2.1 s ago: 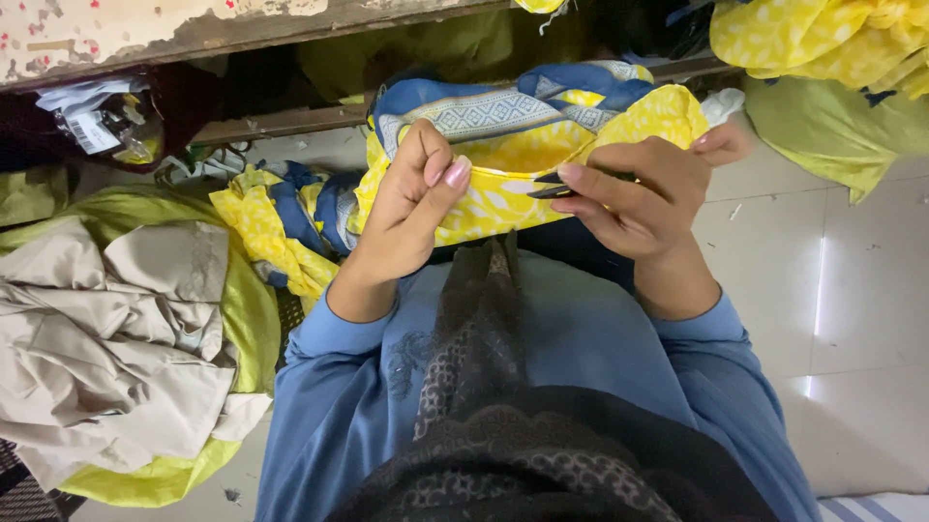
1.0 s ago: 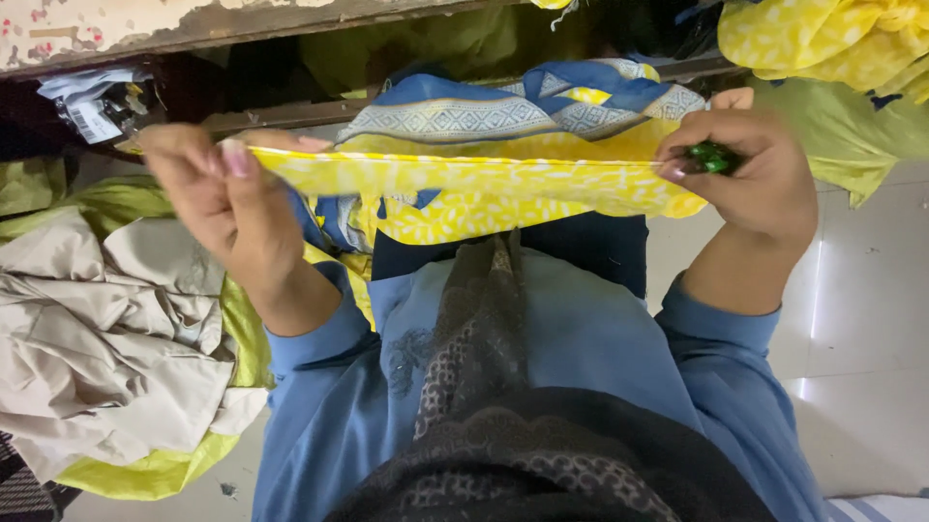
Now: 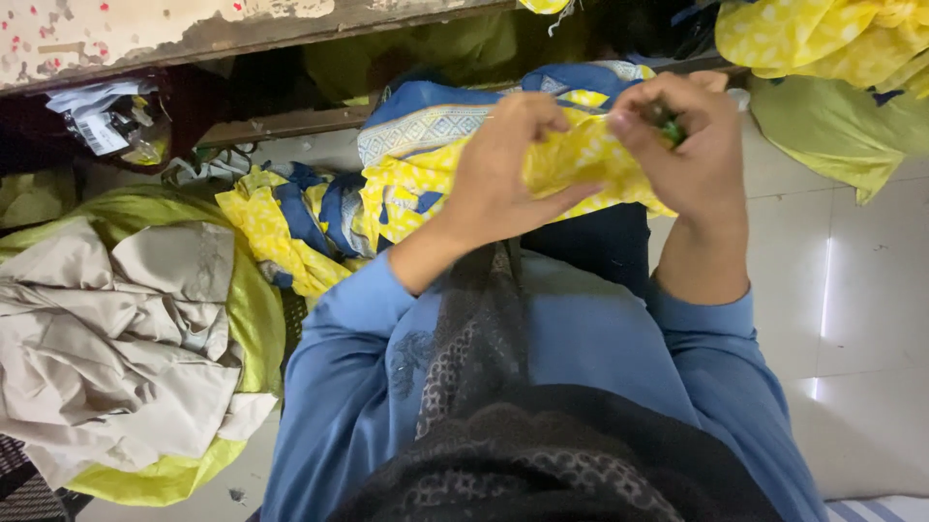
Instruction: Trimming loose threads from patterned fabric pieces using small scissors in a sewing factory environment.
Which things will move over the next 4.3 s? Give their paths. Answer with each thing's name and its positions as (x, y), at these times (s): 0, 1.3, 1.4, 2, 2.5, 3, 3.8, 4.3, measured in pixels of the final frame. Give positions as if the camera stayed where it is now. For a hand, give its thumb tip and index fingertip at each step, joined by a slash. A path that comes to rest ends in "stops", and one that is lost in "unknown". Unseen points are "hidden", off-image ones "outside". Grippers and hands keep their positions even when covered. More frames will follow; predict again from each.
yellow leaf-print fabric with blue border: (544, 160) (539, 186) (539, 194) (526, 186) (531, 184) (518, 169) (501, 173) (495, 199)
green-handled thread snips: (668, 126) (617, 128) (611, 129) (578, 152) (577, 156) (561, 134) (596, 140) (555, 168)
left hand: (579, 173)/(557, 126) (528, 207)/(541, 171) (529, 208)/(556, 174) (519, 213)/(541, 134) (526, 214)/(549, 134) (505, 205)/(509, 96) (459, 160)/(427, 170) (502, 191)/(455, 149)
right hand: (615, 104)/(621, 125) (553, 140)/(558, 142) (549, 139)/(552, 141) (558, 154)/(567, 162) (555, 159)/(551, 161) (527, 182)/(505, 129) (549, 141)/(553, 134) (496, 179)/(499, 164)

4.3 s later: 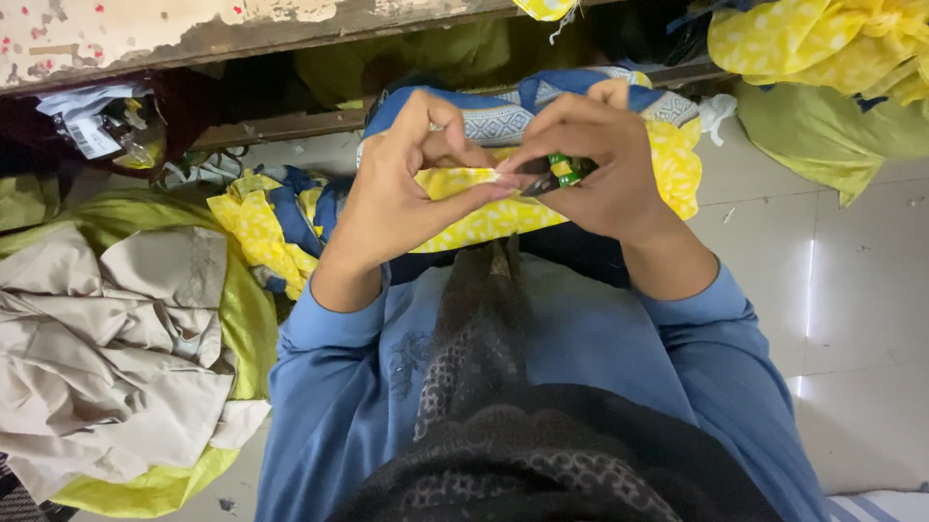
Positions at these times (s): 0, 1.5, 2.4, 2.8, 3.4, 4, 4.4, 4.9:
yellow leaf-print fabric with blue border: (501, 203) (508, 180) (464, 185) (474, 185) (555, 171) (520, 195) (511, 182) (500, 177)
green-handled thread snips: (560, 173) (565, 160) (712, 175) (703, 145) (713, 70) (547, 180) (566, 184) (625, 172)
left hand: (509, 195)/(463, 154) (490, 188)/(491, 107) (28, 186)/(60, 182) (108, 147)/(114, 142) (530, 194)/(557, 149) (519, 210)/(544, 122) (499, 188)/(503, 98) (398, 164)/(376, 101)
right hand: (502, 183)/(504, 168) (527, 192)/(537, 178) (669, 195)/(665, 175) (658, 147)/(656, 144) (667, 69)/(677, 53) (523, 181)/(527, 193) (532, 204)/(537, 187) (579, 182)/(589, 174)

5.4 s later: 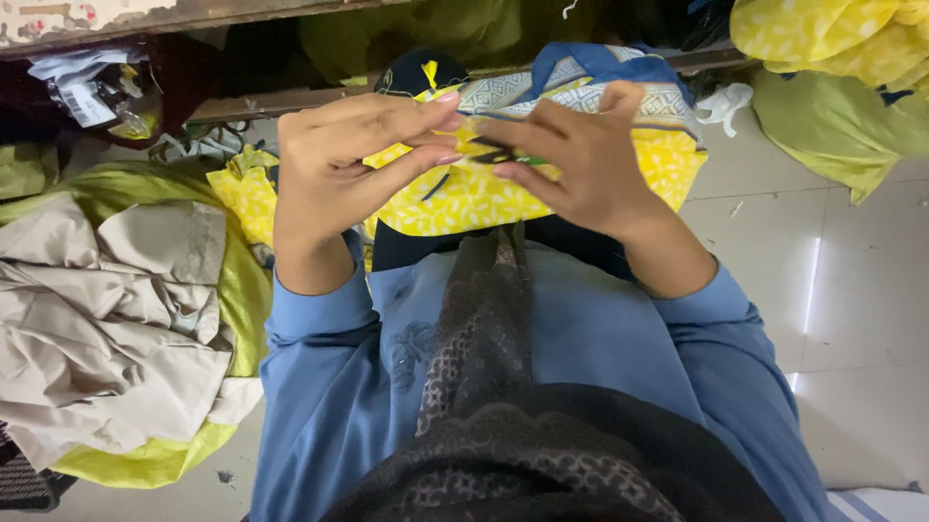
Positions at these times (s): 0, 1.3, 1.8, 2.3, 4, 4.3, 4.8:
yellow leaf-print fabric with blue border: (486, 186) (546, 161) (455, 158) (526, 176) (490, 173) (570, 167) (539, 180)
green-handled thread snips: (508, 154) (712, 169) (671, 155) hidden (704, 152) (715, 140) (616, 147)
left hand: (461, 150)/(454, 108) (491, 126)/(498, 123) (242, 111)/(258, 99) (212, 101)/(230, 106) (25, 113)/outside (576, 176)/(573, 147) (516, 163)/(478, 167)
right hand: (500, 164)/(484, 121) (673, 148)/(672, 142) (672, 136)/(688, 116) (895, 168)/outside (662, 169)/(661, 144) (665, 152)/(672, 131) (606, 155)/(602, 124)

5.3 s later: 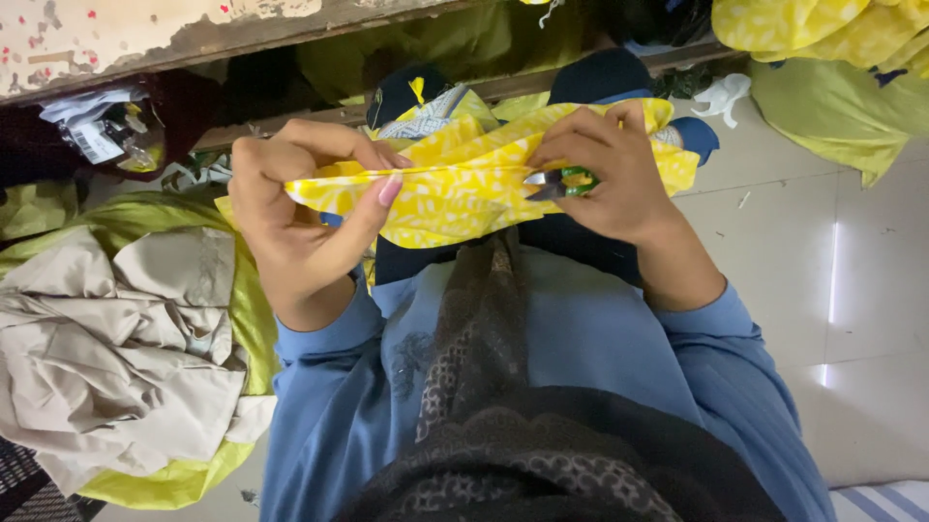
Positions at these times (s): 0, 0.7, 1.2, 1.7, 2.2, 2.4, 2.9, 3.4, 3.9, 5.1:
yellow leaf-print fabric with blue border: (479, 177) (529, 169) (490, 173) (502, 170) (502, 170) (517, 174) (484, 174) (466, 177) (490, 181) (493, 161)
green-handled thread snips: (566, 181) (770, 101) (586, 210) (586, 180) (576, 186) (628, 161) (643, 178) (556, 200) (749, 160) (586, 206)
left hand: (396, 178)/(305, 190) (486, 178)/(460, 178) (515, 189)/(479, 178) (520, 210)/(479, 180) (522, 214)/(476, 186) (514, 213)/(467, 183) (368, 170)/(300, 178) (301, 159)/(250, 184) (337, 148)/(310, 168) (514, 186)/(461, 184)
right hand: (548, 172)/(533, 166) (710, 106)/(704, 107) (529, 197)/(527, 142) (570, 197)/(569, 162) (595, 187)/(542, 189) (590, 197)/(586, 123) (593, 155)/(614, 151) (557, 197)/(534, 188) (698, 158)/(686, 159) (537, 173)/(535, 163)

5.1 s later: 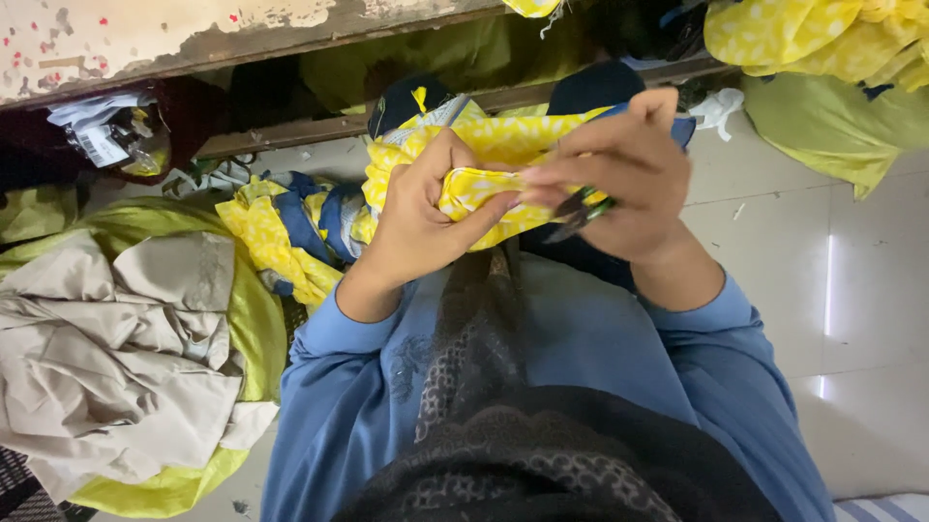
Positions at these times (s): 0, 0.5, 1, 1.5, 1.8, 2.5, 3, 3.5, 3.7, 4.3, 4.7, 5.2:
yellow leaf-print fabric with blue border: (493, 167) (510, 190) (506, 182) (504, 187) (504, 183) (472, 183) (478, 198) (447, 196) (444, 184) (501, 182) (480, 183) (509, 191)
green-handled thread snips: (584, 210) (601, 164) (590, 170) (565, 168) (576, 160) (823, 128) (823, 134) (554, 150) (596, 153) (628, 195) (647, 168) (620, 139)
left hand: (513, 191)/(462, 189) (526, 224)/(516, 175) (512, 207)/(525, 138) (513, 216)/(528, 142) (513, 210)/(524, 128) (35, 215)/(56, 237) (209, 130)/(155, 103) (171, 132)/(105, 120) (301, 107)/(227, 83) (328, 156)/(351, 156) (368, 150)/(331, 170) (502, 178)/(465, 177)
right hand: (536, 178)/(534, 169) (544, 162)/(538, 164) (572, 183)/(556, 155) (547, 169)/(539, 166) (544, 182)/(537, 156) (802, 134)/(818, 98) (815, 154)/(788, 119) (521, 173)/(520, 165) (553, 173)/(553, 173) (588, 231)/(581, 220) (606, 199)/(602, 189) (572, 129)/(566, 140)

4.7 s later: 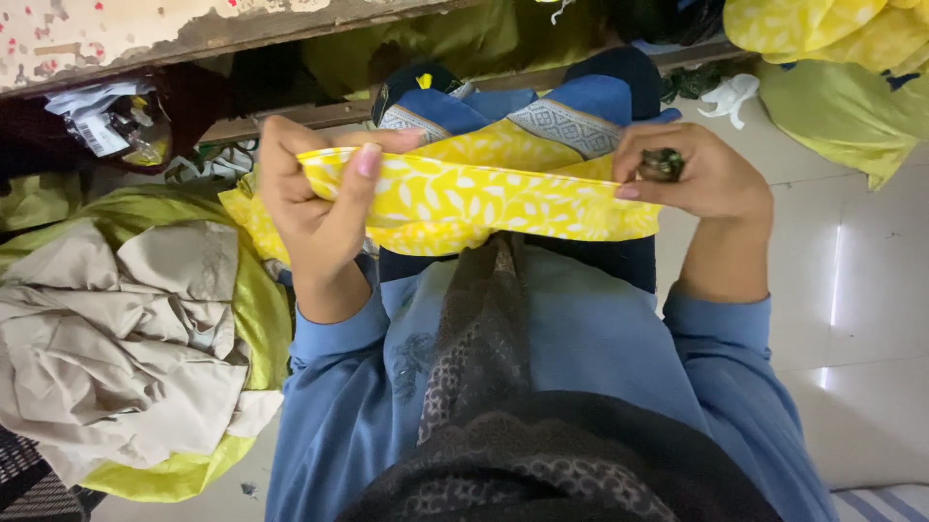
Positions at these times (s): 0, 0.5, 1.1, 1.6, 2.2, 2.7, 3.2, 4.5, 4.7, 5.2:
yellow leaf-print fabric with blue border: (486, 181) (517, 191) (485, 180) (460, 172) (516, 148) (498, 141) (483, 147) (465, 146) stops
green-handled thread snips: (659, 165) (633, 138) (637, 177) (731, 165) (658, 160) (605, 207) (650, 153) (588, 180) (612, 163) (630, 141)
left hand: (371, 150)/(333, 170) (509, 178)/(471, 176) (319, 145)/(268, 161) (136, 108)/(95, 117) (557, 220)/(513, 203) (551, 197)/(499, 201) (553, 236)/(581, 191) (551, 208)/(556, 107) (546, 204)/(555, 116) (544, 209)/(559, 135)
right hand: (616, 197)/(612, 187) (584, 127)/(577, 138) (599, 208)/(592, 203) (675, 184)/(670, 174) (599, 164)/(596, 167) (548, 183)/(543, 177) (596, 130)/(594, 132) (532, 188)/(537, 188) (555, 165)/(555, 165) (589, 153)/(578, 131)

